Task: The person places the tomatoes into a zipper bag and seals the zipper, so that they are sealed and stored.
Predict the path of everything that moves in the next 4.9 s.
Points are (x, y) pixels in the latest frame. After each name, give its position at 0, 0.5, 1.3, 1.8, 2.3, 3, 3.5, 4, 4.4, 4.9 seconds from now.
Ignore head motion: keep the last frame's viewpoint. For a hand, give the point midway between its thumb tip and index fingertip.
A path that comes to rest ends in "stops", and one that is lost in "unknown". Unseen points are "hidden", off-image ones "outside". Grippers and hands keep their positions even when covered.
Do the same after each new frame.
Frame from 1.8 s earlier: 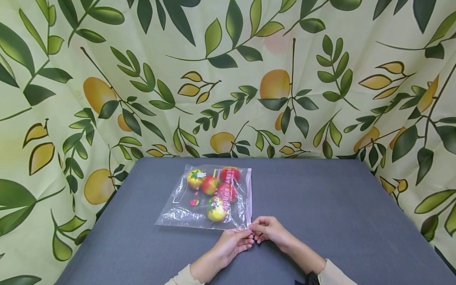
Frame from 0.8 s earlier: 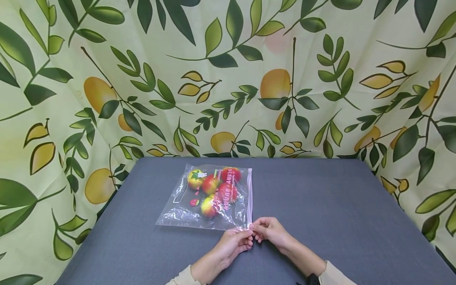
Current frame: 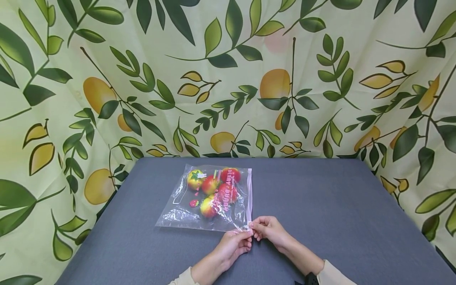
right hand: (252, 230) (252, 229) (252, 225) (252, 223) (252, 220) (252, 217) (252, 213) (252, 210) stops

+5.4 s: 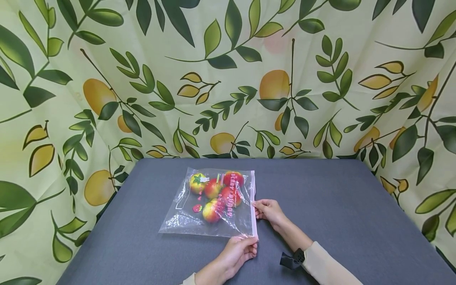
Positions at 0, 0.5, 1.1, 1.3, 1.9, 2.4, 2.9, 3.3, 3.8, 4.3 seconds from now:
right hand: (254, 207) (254, 205) (254, 203) (254, 203) (255, 200) (255, 197) (255, 195) (255, 194) stops

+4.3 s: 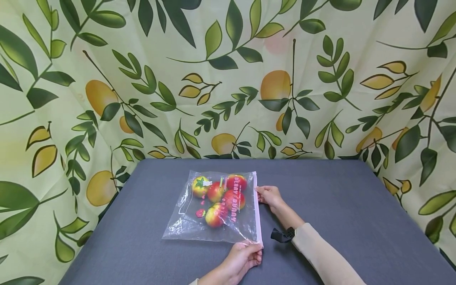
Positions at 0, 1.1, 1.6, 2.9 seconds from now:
right hand: (258, 191) (258, 187) (258, 185) (259, 182)

